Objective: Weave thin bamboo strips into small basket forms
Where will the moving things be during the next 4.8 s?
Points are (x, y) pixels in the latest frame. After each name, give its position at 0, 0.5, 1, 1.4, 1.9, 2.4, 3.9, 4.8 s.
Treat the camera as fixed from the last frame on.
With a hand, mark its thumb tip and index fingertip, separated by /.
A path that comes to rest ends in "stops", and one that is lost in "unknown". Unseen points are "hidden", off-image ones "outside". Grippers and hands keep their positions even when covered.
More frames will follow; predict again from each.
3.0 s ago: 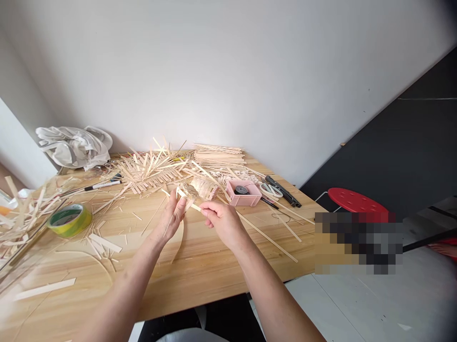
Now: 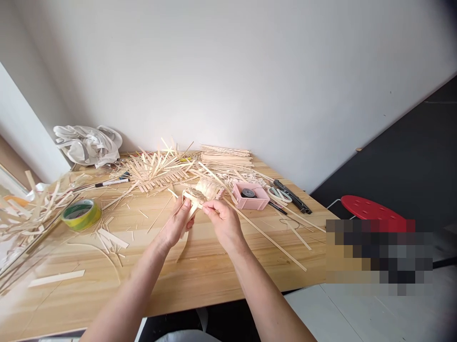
left hand: (190, 200)/(192, 206) (190, 200)/(193, 207) (189, 199)/(193, 207) (192, 199)/(195, 207) (192, 201)/(195, 212) (194, 202)/(195, 211) (194, 201)/(200, 211) (199, 204)/(198, 197)
right hand: (204, 207)/(200, 210) (204, 208)/(200, 212) (202, 208)/(198, 212) (201, 206)/(197, 210) (206, 215)/(199, 209) (208, 209)/(202, 214) (214, 207)/(216, 207) (206, 207)/(203, 203)

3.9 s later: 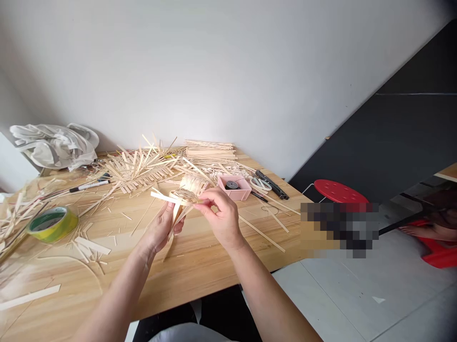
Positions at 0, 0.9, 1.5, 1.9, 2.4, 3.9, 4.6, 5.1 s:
unfinished open-weave bamboo basket: (182, 199) (180, 197) (183, 200) (189, 197) (186, 193) stops
left hand: (175, 199)/(183, 208) (181, 202)/(181, 195) (189, 205)/(183, 197) (194, 208)/(185, 192) (190, 204)/(181, 186) (184, 196)/(174, 178) (180, 197)/(172, 180) (186, 197)/(176, 181)
right hand: (195, 203)/(197, 203) (187, 203)/(184, 200) (182, 193)/(188, 199) (191, 191)/(194, 197) (189, 194)/(194, 203) (190, 200)/(194, 207) (190, 201)/(192, 208) (190, 198)/(190, 205)

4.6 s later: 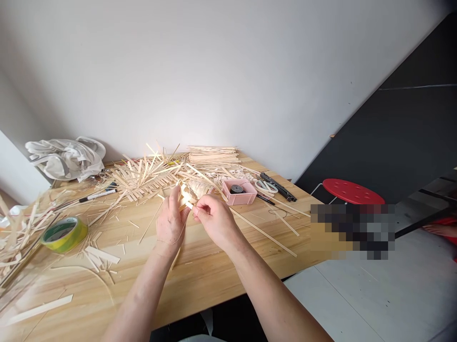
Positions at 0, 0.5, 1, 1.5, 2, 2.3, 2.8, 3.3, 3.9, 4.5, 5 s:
unfinished open-weave bamboo basket: (188, 197) (189, 197) (190, 198) (191, 199) (196, 199) stops
left hand: (186, 204)/(177, 187) (192, 204)/(181, 188) (193, 207)/(184, 192) (197, 208)/(185, 191) (199, 209)/(187, 193) (199, 211)/(188, 194) (201, 212)/(191, 195) (198, 209)/(186, 191) (199, 210)/(186, 191) (196, 210)/(187, 191) (198, 211)/(190, 191)
right hand: (195, 207)/(198, 215) (196, 205)/(196, 211) (194, 203)/(199, 207) (197, 203)/(199, 208) (199, 203)/(204, 199) (201, 205)/(201, 196) (203, 207)/(200, 203) (200, 208)/(200, 205) (203, 207)/(200, 205) (203, 209)/(201, 208) (204, 210)/(201, 211)

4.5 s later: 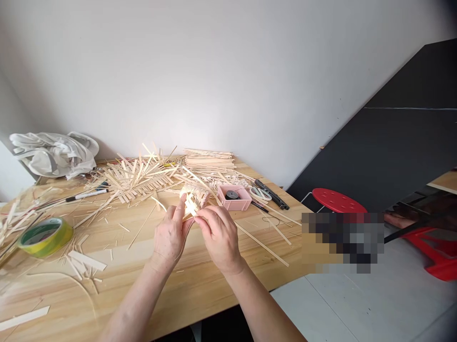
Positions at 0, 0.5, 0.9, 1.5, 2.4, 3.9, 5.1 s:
unfinished open-weave bamboo basket: (192, 205) (194, 206) (194, 205) (193, 205) (199, 202) (196, 207) (204, 214)
left hand: (190, 215)/(182, 195) (193, 216)/(185, 195) (191, 216)/(185, 195) (193, 216)/(186, 194) (198, 216)/(193, 198) (199, 223)/(193, 201) (200, 229)/(200, 205)
right hand: (199, 215)/(196, 214) (200, 216)/(197, 217) (197, 215)/(195, 214) (201, 214)/(195, 216) (203, 203)/(207, 203) (200, 213)/(194, 195) (201, 213)/(199, 204)

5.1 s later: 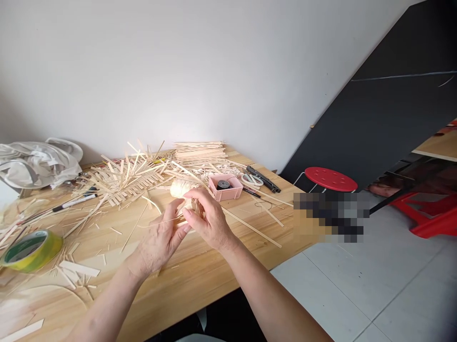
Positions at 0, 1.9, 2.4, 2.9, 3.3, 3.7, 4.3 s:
unfinished open-weave bamboo basket: (189, 209) (185, 190) (178, 190) (174, 194) (166, 192) (163, 195) (168, 198)
left hand: (187, 225)/(186, 201) (182, 203)/(187, 192) (171, 206)/(180, 195) (168, 212)/(181, 196) (166, 216)/(175, 199) (165, 216)/(174, 201) (171, 218)/(177, 199)
right hand: (184, 209)/(182, 200) (186, 203)/(182, 174) (186, 211)/(186, 171) (175, 209)/(187, 169) (172, 212)/(191, 171) (171, 214)/(184, 179) (171, 214)/(179, 189)

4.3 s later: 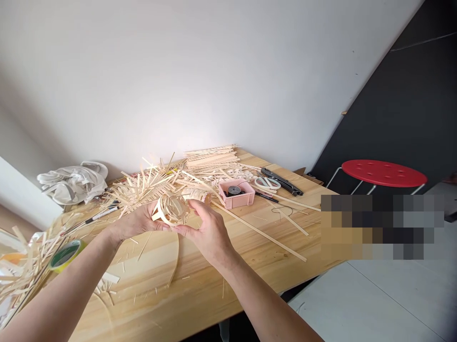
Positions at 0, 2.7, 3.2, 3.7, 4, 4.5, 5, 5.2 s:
unfinished open-weave bamboo basket: (171, 210) (149, 228) (143, 230) (137, 232) (133, 233) stops
small tightly woven bamboo cup basket: (196, 195) (196, 195) (193, 196) (189, 189) (191, 192) (190, 193) (188, 182) (189, 183)
left hand: (174, 229)/(182, 210) (147, 237)/(144, 226) unknown
right hand: (173, 225)/(180, 201) (199, 225)/(194, 224) (196, 200)/(198, 199) (206, 189)/(204, 192) (206, 187)/(202, 192) (205, 191)/(193, 190) (198, 178)/(201, 181) (198, 175)/(204, 177)

